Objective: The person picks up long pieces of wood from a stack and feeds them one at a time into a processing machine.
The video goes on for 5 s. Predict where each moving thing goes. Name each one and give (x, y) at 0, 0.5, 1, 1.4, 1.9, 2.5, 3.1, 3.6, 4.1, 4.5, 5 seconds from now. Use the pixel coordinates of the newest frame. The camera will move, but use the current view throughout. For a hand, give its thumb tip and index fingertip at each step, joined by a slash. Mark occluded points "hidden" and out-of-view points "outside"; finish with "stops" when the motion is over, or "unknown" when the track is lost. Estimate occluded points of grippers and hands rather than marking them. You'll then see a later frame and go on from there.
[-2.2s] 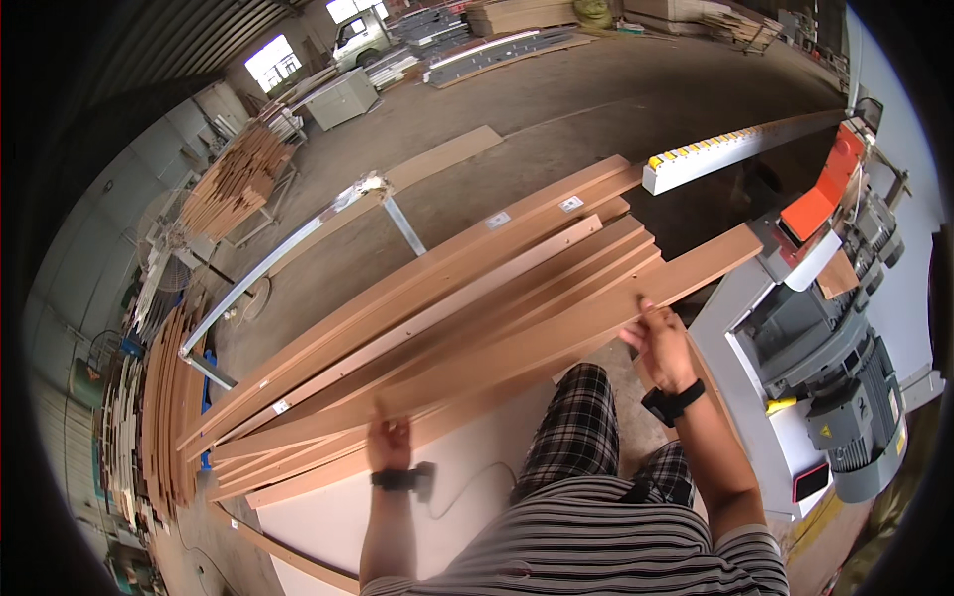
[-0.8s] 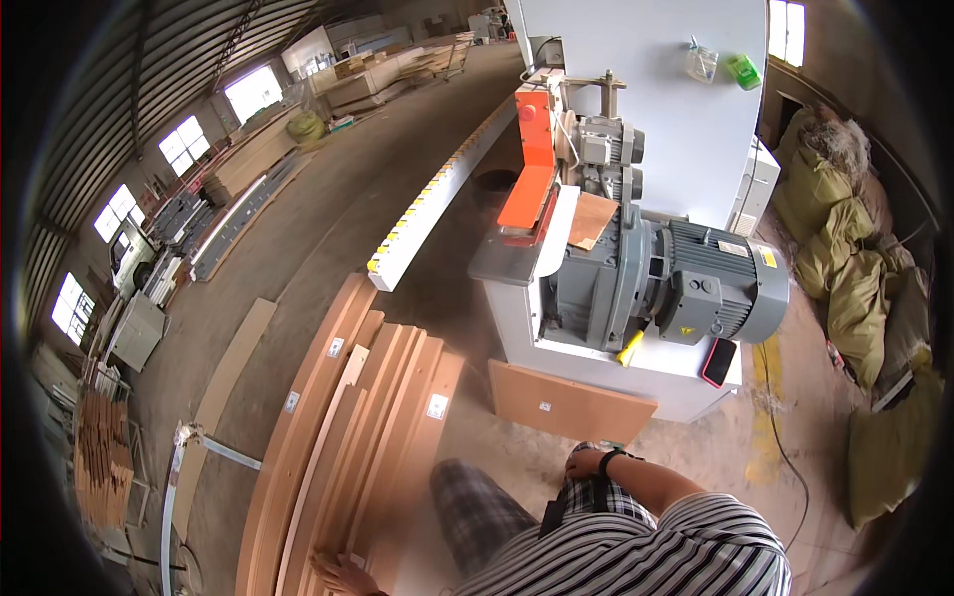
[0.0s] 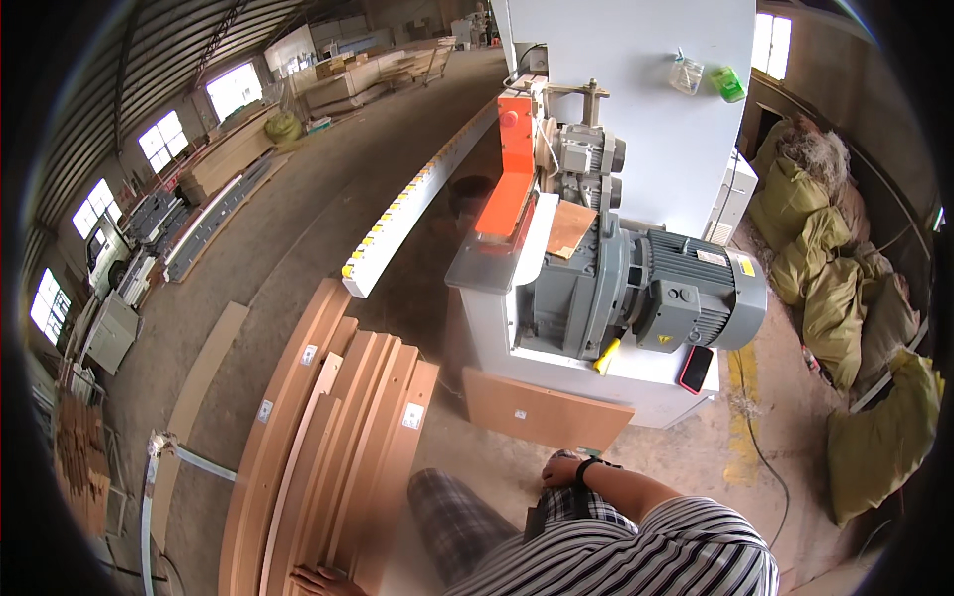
long brown wooden strip: hidden hidden hidden hidden (521, 208) (521, 208) (508, 250) (492, 297) (463, 362) (460, 371) (445, 412)
right hand: (547, 482)/(551, 476) (552, 478)/(551, 478) (550, 474)/(551, 475) (546, 479)/(551, 474) (545, 481)/(549, 476) (542, 479)/(546, 475) (494, 286)/(493, 312) (480, 344)/(478, 365) (448, 437)/(449, 455) (448, 414)/(452, 443) (443, 438)/(447, 466)

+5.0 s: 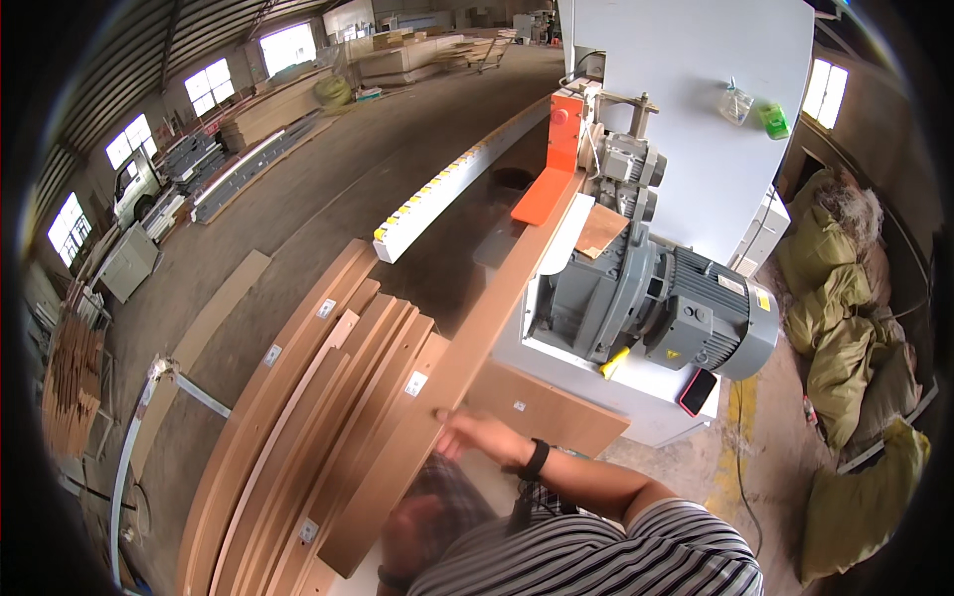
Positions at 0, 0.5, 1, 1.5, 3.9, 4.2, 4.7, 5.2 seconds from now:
long brown wooden strip: (452, 380) (437, 400) (431, 411) (420, 426) (276, 426) stops
left hand: (395, 511)/(429, 498) (371, 516)/(414, 495) (374, 513)/(418, 494) (373, 514)/(415, 495) (327, 535)/(281, 530) (330, 537)/(281, 534) unknown
right hand: (444, 407)/(442, 435) (459, 387)/(454, 409) (462, 381)/(459, 401) (461, 382)/(458, 403) (540, 472)/(543, 471) (540, 475)/(535, 475) stops

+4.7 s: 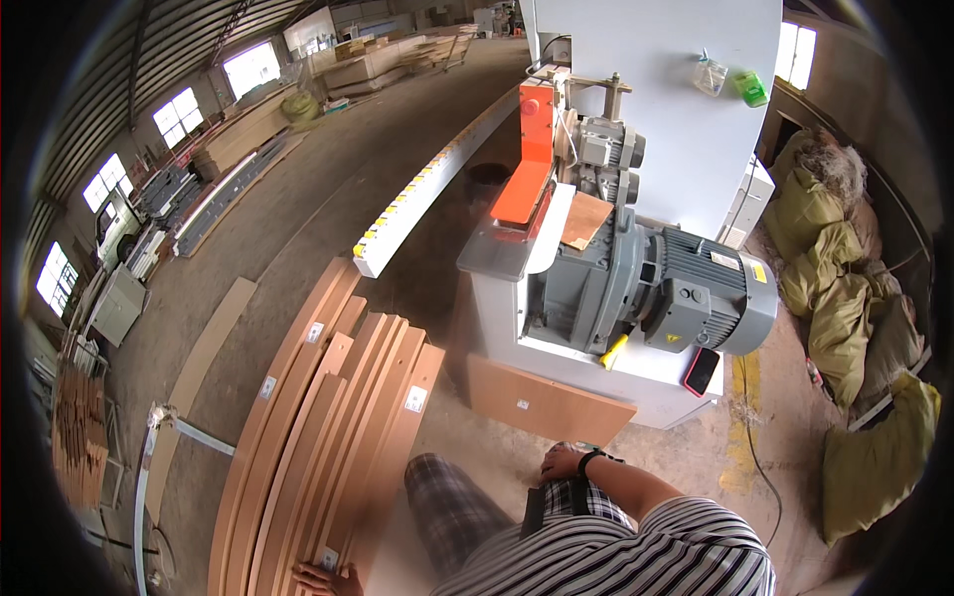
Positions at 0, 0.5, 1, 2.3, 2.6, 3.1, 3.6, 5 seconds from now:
long brown wooden strip with label: hidden hidden hidden (534, 215) (534, 215) (510, 256) (493, 309) (444, 409)
right hand: (554, 474)/(545, 476) (553, 475)/(544, 476) (553, 475)/(545, 475) (544, 469)/(542, 467) (526, 350)/(525, 362) (501, 289)/(504, 322) (480, 328)/(483, 357) (454, 389)/(459, 421)

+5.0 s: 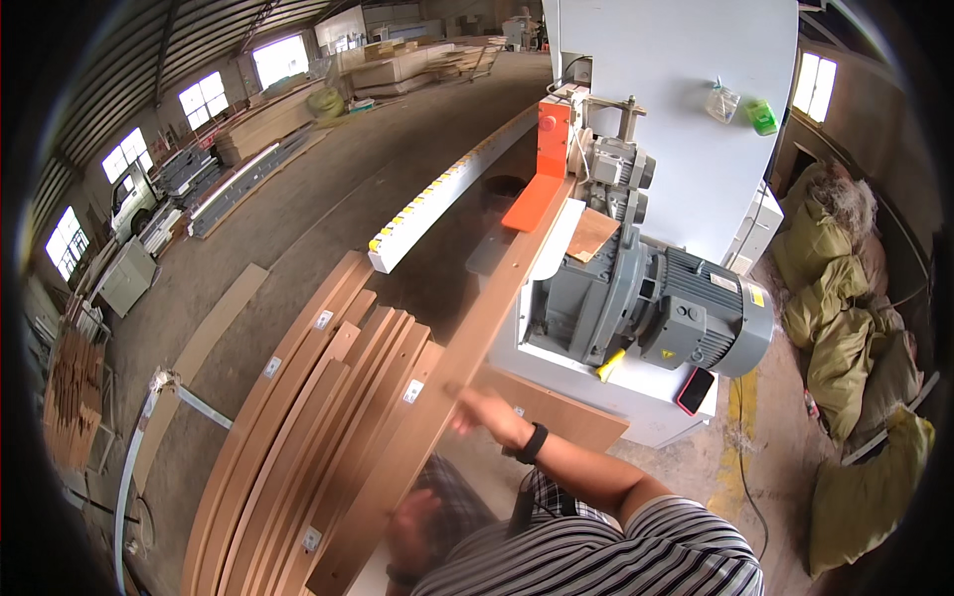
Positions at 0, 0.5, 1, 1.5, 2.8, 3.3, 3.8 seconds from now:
long brown wooden strip with label: (441, 390) (432, 405) (423, 419) (413, 437) (406, 446) (402, 443) (314, 487)
left hand: (405, 510)/(426, 494) (383, 518)/(408, 492) (383, 518)/(407, 492) (357, 538)/(377, 511) (371, 555)/(373, 523) (319, 576)/(316, 550) (248, 582)/(246, 572)
right hand: (453, 380)/(454, 413) (454, 379)/(455, 411) (458, 374)/(458, 404) (461, 368)/(460, 397) (468, 352)/(458, 371) (466, 350)/(456, 365) (377, 371)/(377, 380)

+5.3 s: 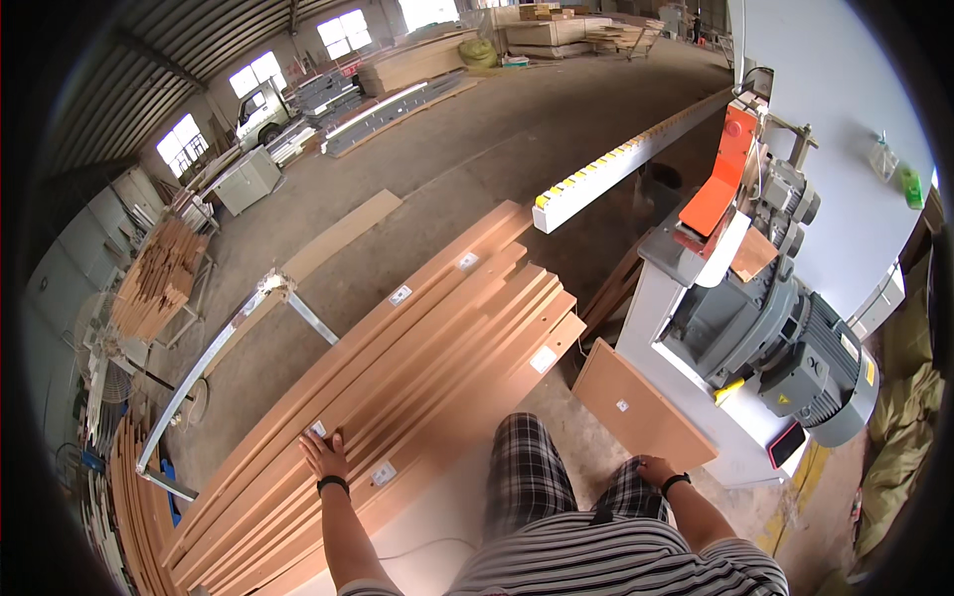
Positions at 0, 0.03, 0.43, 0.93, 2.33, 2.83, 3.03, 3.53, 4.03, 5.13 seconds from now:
long brown wooden strip with label: hidden hidden hidden hidden hidden hidden hidden (724, 224) (724, 224) (666, 294)
left hand: (337, 435)/(309, 429) (337, 432)/(310, 428) (344, 443)/(316, 436) (350, 446)/(328, 438) (350, 446)/(327, 439) (348, 447)/(324, 441) (351, 444)/(327, 440) (350, 445)/(326, 440) (353, 442)/(331, 433) (380, 443)/(359, 430)
right hand: (638, 465)/(640, 461) (638, 465)/(640, 461) (621, 481)/(626, 462) (620, 487)/(614, 476) (622, 482)/(614, 478) (625, 480)/(615, 479) (627, 482)/(617, 480) (624, 483)/(615, 479) (631, 457)/(632, 455) (666, 309)/(650, 322)

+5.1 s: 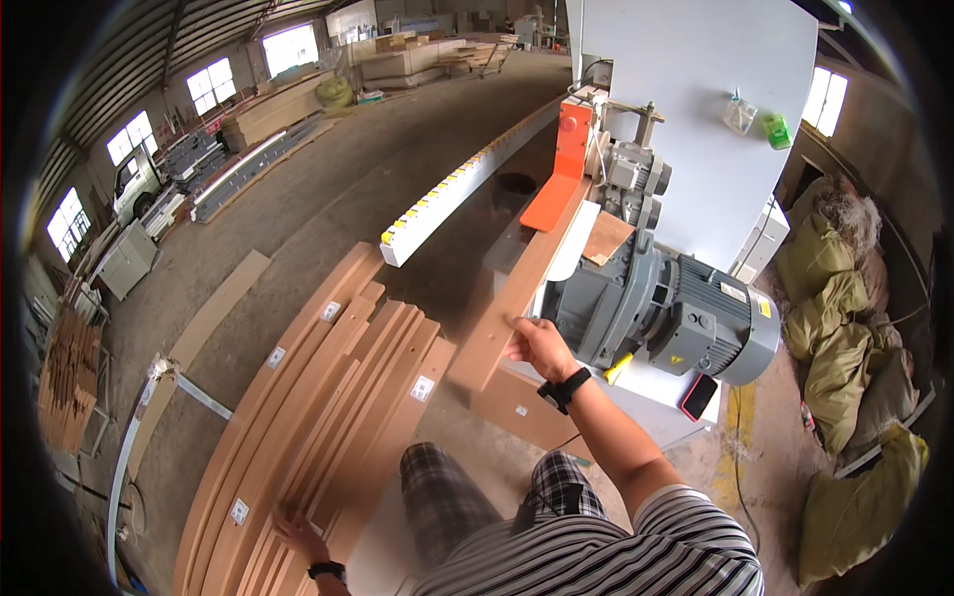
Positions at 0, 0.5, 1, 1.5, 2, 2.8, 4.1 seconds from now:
long brown wooden strip with label: (514, 298) (479, 346) (458, 377) (438, 414) (430, 436) (416, 451) (235, 529)
left hand: (297, 510)/(275, 503) (440, 514)/(439, 501) (431, 514)/(439, 495) (393, 523)/(415, 501) (386, 527)/(397, 499) (387, 526)/(396, 500) (213, 573)/(215, 572)
right hand: (513, 313)/(503, 328) (479, 371)/(467, 392) (464, 390)/(457, 405) (454, 403)/(456, 432) (467, 390)/(457, 410) (473, 381)/(463, 404) (441, 409)/(436, 418)

